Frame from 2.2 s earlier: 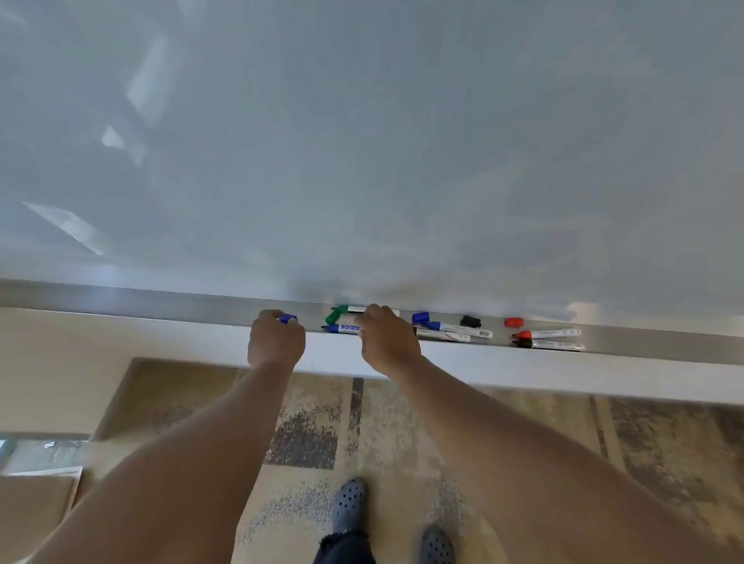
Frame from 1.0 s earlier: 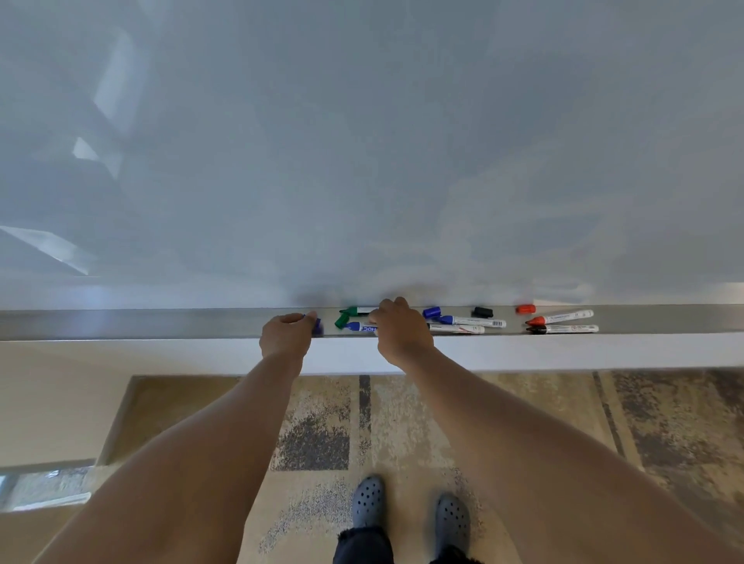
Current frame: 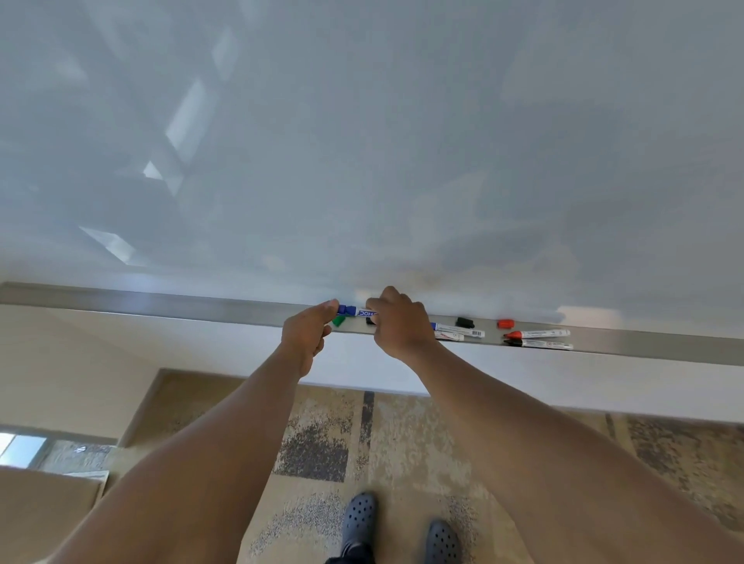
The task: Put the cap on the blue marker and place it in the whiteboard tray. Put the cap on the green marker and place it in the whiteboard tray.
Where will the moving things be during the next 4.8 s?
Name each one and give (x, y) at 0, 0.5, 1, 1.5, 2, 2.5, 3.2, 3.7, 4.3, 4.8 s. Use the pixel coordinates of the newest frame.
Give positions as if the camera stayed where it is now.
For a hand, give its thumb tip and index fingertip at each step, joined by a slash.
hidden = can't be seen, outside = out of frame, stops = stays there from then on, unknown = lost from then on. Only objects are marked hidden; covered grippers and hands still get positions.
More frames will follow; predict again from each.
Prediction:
blue marker with white barrel: (367, 313) (361, 286) (356, 282) (350, 318) (350, 323) (353, 323) stops
blue marker cap: (344, 309) (335, 286) (332, 279) (323, 314) (328, 321) (331, 323) hidden hidden (326, 326) (326, 326)
green marker with white barrel: (364, 311) (364, 311) (364, 311) (364, 311) (364, 311) (364, 311) (375, 312) (377, 314) (380, 296) (377, 264)
green marker cap: (338, 321) (338, 321) (338, 321) (338, 321) (338, 321) (338, 321) (338, 316) (334, 312) (324, 306) (320, 261)
left hand: (334, 299)/(333, 308) (321, 276)/(327, 285) (317, 265)/(324, 277) (313, 302)/(319, 316) (317, 309)/(319, 315) (319, 316)/(320, 317) (342, 315)/(337, 309) (337, 311)/(340, 307) (314, 298)/(325, 302) (303, 256)/(319, 257)
right hand: (380, 319)/(370, 306) (376, 286)/(364, 282) (373, 287)/(360, 283) (385, 326)/(372, 319) (383, 326)/(373, 326) (377, 328)/(370, 330) (393, 315)/(385, 312) (397, 327)/(391, 323) (407, 324)/(392, 301) (409, 290)/(391, 267)

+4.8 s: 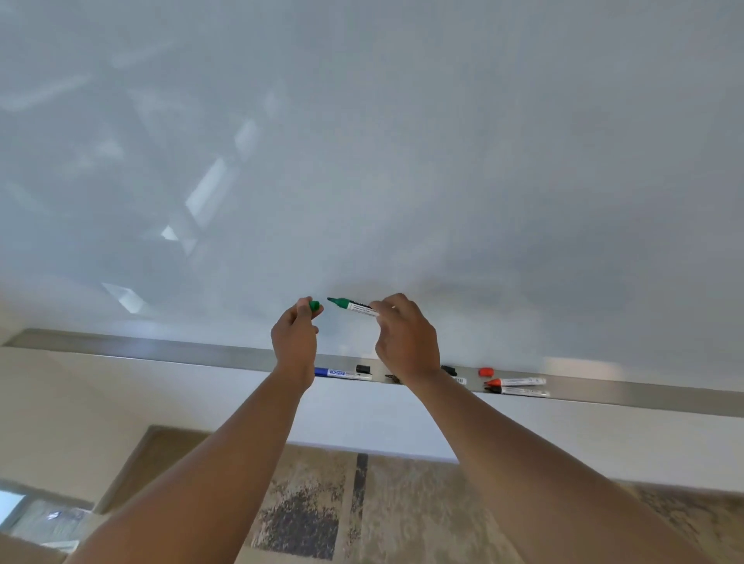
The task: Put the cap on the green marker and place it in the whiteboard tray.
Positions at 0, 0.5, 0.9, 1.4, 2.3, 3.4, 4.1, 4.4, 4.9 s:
green marker with white barrel: (363, 309) (366, 291) (364, 245) (359, 222) (357, 282) (341, 351) (341, 360) stops
green marker cap: (314, 306) (327, 282) (329, 238) (324, 218) (329, 277) (321, 349) (323, 360) stops
left hand: (299, 300)/(313, 302) (314, 276)/(326, 271) (306, 228)/(324, 230) (310, 209)/(327, 211) (313, 265)/(324, 275) (310, 338)/(313, 346) (311, 350)/(315, 354) (310, 352)/(316, 360) (318, 349)/(319, 349)
right hand: (389, 331)/(373, 311) (397, 309)/(379, 290) (393, 257)/(379, 242) (383, 230)/(377, 223) (376, 290)/(365, 276) (367, 355)/(356, 349) (364, 366)/(355, 358) (364, 372)/(357, 360) (382, 368)/(375, 364)

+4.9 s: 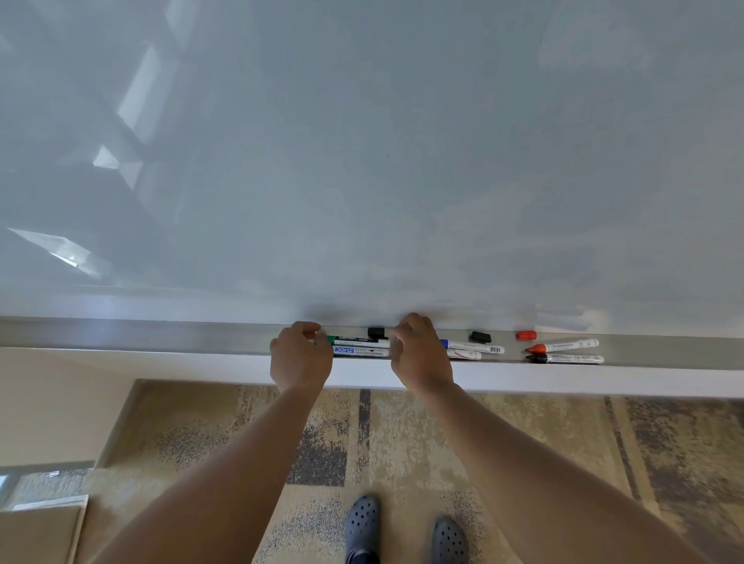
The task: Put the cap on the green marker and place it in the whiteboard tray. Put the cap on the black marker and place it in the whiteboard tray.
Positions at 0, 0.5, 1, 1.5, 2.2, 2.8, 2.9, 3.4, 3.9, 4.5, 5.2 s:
black marker with white barrel: (457, 354) (457, 354) (444, 356) (458, 356) (460, 354) (460, 353) (461, 354) (475, 367) (480, 354) (475, 349) (434, 347)
black marker cap: (377, 333) (383, 333) (407, 349) (413, 354) (414, 344) (425, 333) (424, 328) (457, 312) (478, 311) (475, 308) (405, 340)
left hand: (317, 328)/(319, 325) (389, 340)/(382, 327) (401, 350)/(406, 344) (412, 358)/(417, 343) (409, 352)/(421, 342) (432, 345)/(440, 330) (438, 344)/(443, 323) (474, 342)/(467, 315) (488, 349)/(496, 324) (487, 339)/(495, 315) (430, 360)/(426, 348)
right hand: (401, 346)/(392, 340) (434, 357)/(424, 345) (453, 365)/(443, 347) (467, 360)/(457, 347) (474, 359)/(458, 348) (468, 359)/(460, 354) (467, 359)/(458, 357) (503, 313)/(458, 375) (494, 299)/(463, 346) (491, 292)/(451, 339) (454, 362)/(440, 359)

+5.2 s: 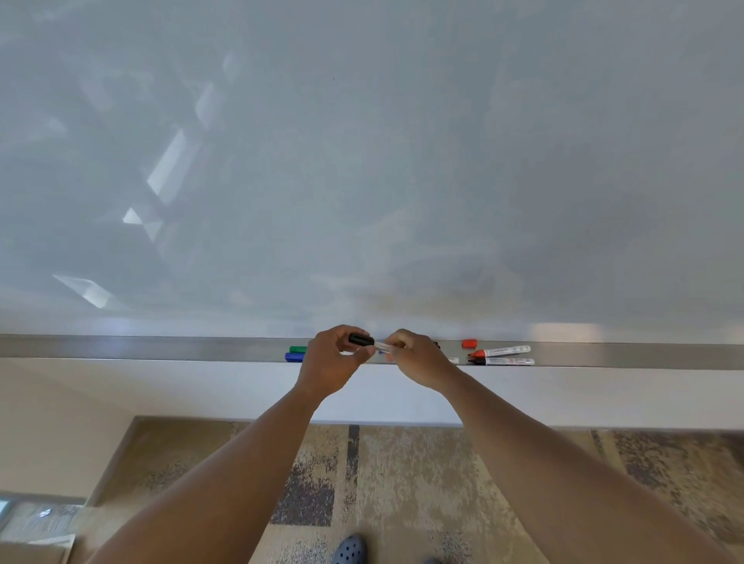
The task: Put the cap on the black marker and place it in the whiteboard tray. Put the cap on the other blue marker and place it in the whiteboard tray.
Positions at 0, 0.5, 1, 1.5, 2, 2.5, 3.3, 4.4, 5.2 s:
black marker with white barrel: (382, 345) (386, 354) (387, 359) (383, 360) (380, 361) (390, 360) stops
black marker cap: (359, 340) (362, 350) (365, 356) (362, 357) (359, 358) hidden hidden hidden hidden
second blue marker with white barrel: (441, 350) (441, 350) (441, 350) (441, 350) (441, 350) (420, 347) (439, 345) (443, 342) (425, 344)
second blue marker cap: (385, 346) (385, 346) (385, 346) (385, 346) (385, 346) (386, 347) (399, 353) (387, 349) (369, 341)
left hand: (372, 349)/(370, 339) (361, 352)/(365, 344) (349, 359)/(347, 338) (347, 363)/(344, 341) (346, 363)/(342, 343) (369, 350)/(377, 341) (393, 349)/(401, 349) (383, 350)/(390, 342) (367, 334)/(369, 338)
right hand: (393, 351)/(383, 351) (406, 361)/(392, 349) (408, 359)/(395, 347) (406, 364)/(392, 350) (405, 372)/(388, 351) (437, 359)/(426, 344) (454, 357)/(448, 352) (455, 359)/(451, 347) (440, 354)/(431, 343)

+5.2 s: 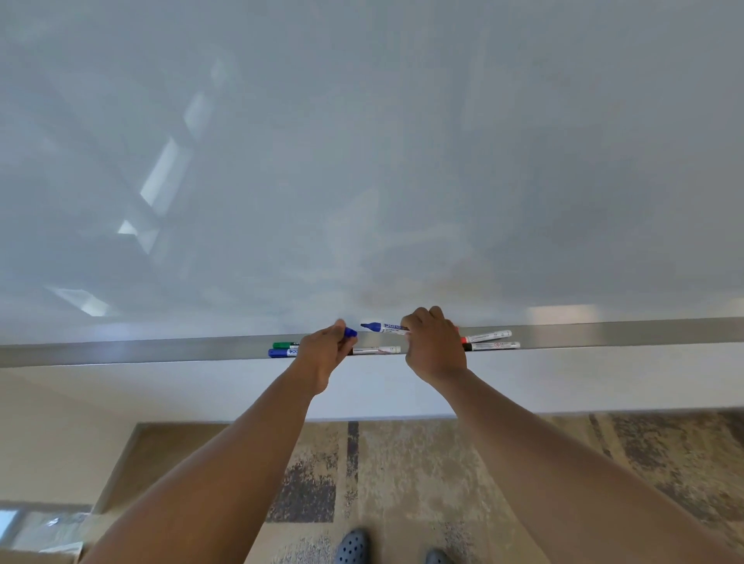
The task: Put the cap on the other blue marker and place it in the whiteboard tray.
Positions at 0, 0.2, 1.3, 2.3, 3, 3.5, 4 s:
second blue marker with white barrel: (395, 329) (389, 327) (376, 303) (370, 307) (372, 338) (374, 349) (377, 351)
second blue marker cap: (350, 333) (347, 327) (359, 281) (349, 291) (345, 335) (348, 343) (350, 345)
left hand: (344, 325)/(346, 329) (343, 317)/(347, 327) (368, 293)/(359, 269) (365, 305)/(355, 285) (340, 335)/(345, 327) (333, 341)/(343, 330) (332, 352)/(326, 333)
right hand: (417, 340)/(408, 330) (407, 335)/(399, 326) (368, 276)/(365, 321) (366, 283)/(343, 311) (390, 341)/(373, 331) (391, 344)/(375, 344) (392, 343)/(378, 336)

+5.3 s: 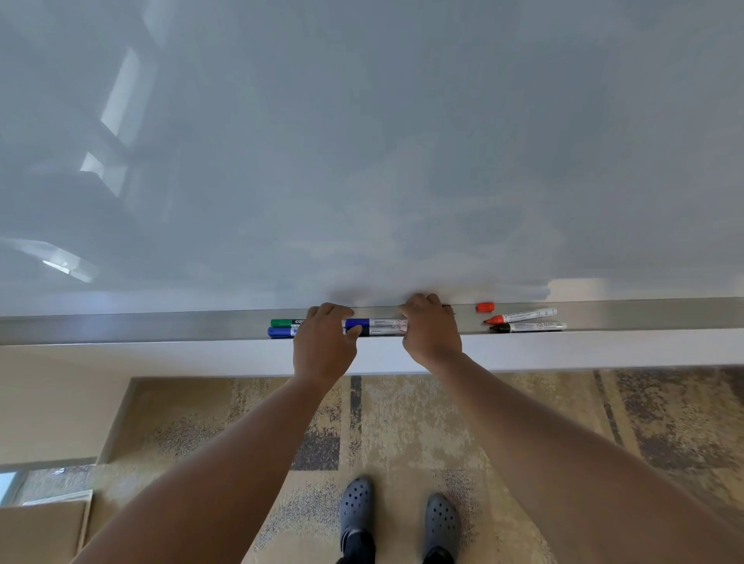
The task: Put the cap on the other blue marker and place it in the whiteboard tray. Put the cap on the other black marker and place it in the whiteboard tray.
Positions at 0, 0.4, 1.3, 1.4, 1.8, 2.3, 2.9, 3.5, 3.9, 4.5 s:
second black marker with white barrel: (528, 327) (528, 327) (514, 328) (512, 328) (508, 328) (507, 324) (494, 316) (473, 315) (463, 304) (457, 305)
second black marker cap: hidden (442, 310) (469, 327) (469, 329) (468, 330) (460, 323) (451, 321) (448, 317) (440, 306) (435, 308)
left hand: (355, 325)/(349, 312) (422, 318)/(421, 300) (468, 327)/(466, 320) (466, 329)/(466, 320) (463, 331)/(466, 319) (450, 325)/(460, 312) (442, 323)/(452, 308) (437, 318)/(441, 315) (426, 307)/(429, 296) (423, 308)/(424, 297)
right hand: (416, 331)/(402, 311) (459, 314)/(452, 308) (526, 341)/(513, 320) (525, 342)/(511, 321) (526, 336)/(509, 321) (527, 331)/(505, 315) (513, 333)/(490, 313) (489, 320)/(461, 309) (476, 305)/(454, 299) (471, 304)/(447, 299)

